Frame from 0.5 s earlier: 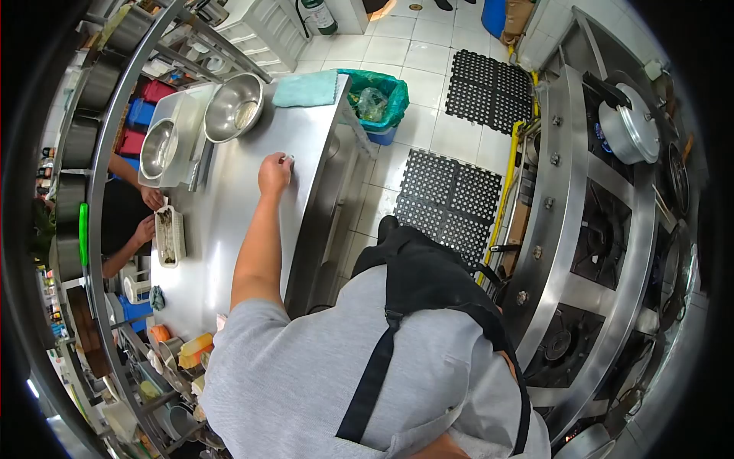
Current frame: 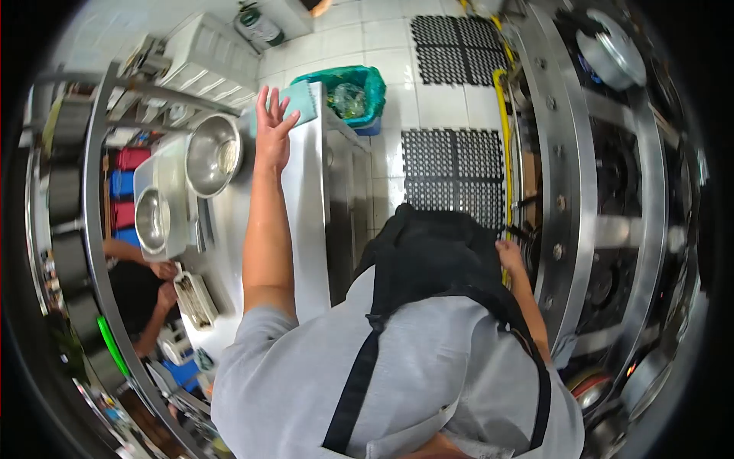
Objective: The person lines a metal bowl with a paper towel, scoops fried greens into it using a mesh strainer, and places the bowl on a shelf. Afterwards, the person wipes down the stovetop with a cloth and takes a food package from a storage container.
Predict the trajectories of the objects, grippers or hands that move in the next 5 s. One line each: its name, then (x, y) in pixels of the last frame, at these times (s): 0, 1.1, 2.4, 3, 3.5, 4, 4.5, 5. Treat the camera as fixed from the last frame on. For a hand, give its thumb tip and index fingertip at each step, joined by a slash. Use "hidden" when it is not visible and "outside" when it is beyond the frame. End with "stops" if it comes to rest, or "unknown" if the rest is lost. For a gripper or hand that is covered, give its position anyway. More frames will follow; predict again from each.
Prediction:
round metal sieve: hidden (301, 155) (308, 207) stops
translucent plastic storage container: hidden (353, 172) (353, 172) (353, 172) (349, 171) (356, 174) (370, 173) (375, 172)
white and red food package: hidden hidden hidden hidden hidden (352, 159) (352, 159) (380, 158)
left hand: (295, 108)/(267, 85) (310, 164)/(316, 165) (318, 222)/(332, 218) (370, 184)/(366, 191) (357, 199)/(346, 196) (356, 201)/(343, 195) (358, 199)/(343, 192) (343, 158)/(316, 158)
right hand: (497, 240)/(499, 242) (503, 255)/(501, 251) (499, 250)/(497, 249) (496, 245)/(497, 247) (369, 172)/(373, 180) (378, 165)/(370, 177) (398, 162)/(404, 154) (385, 156)/(383, 156)

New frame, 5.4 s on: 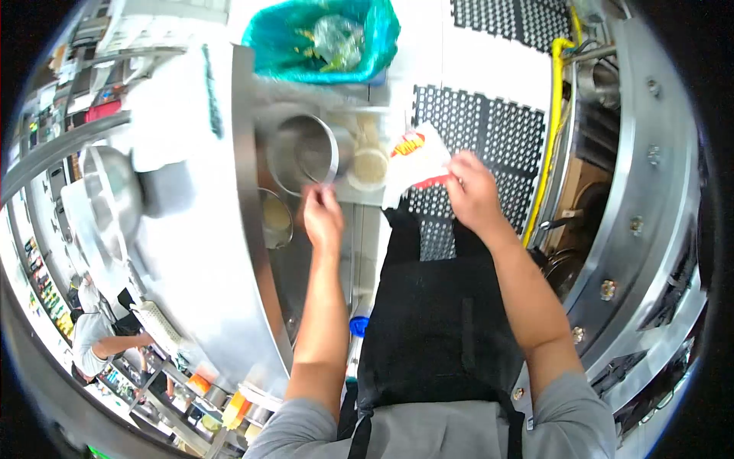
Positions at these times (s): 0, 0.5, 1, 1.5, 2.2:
tall steel pot: (305, 151) (211, 253) (168, 238) stops
white and red food package: (415, 161) (563, 276) outside (164, 358) (160, 292)
left hand: (327, 185)/(323, 187) (241, 362)/(228, 358) (210, 378)/(156, 339) (144, 400)/(141, 349) (151, 340)/(169, 328)
right hand: (452, 174)/(448, 167) (600, 289)/(601, 288) unknown

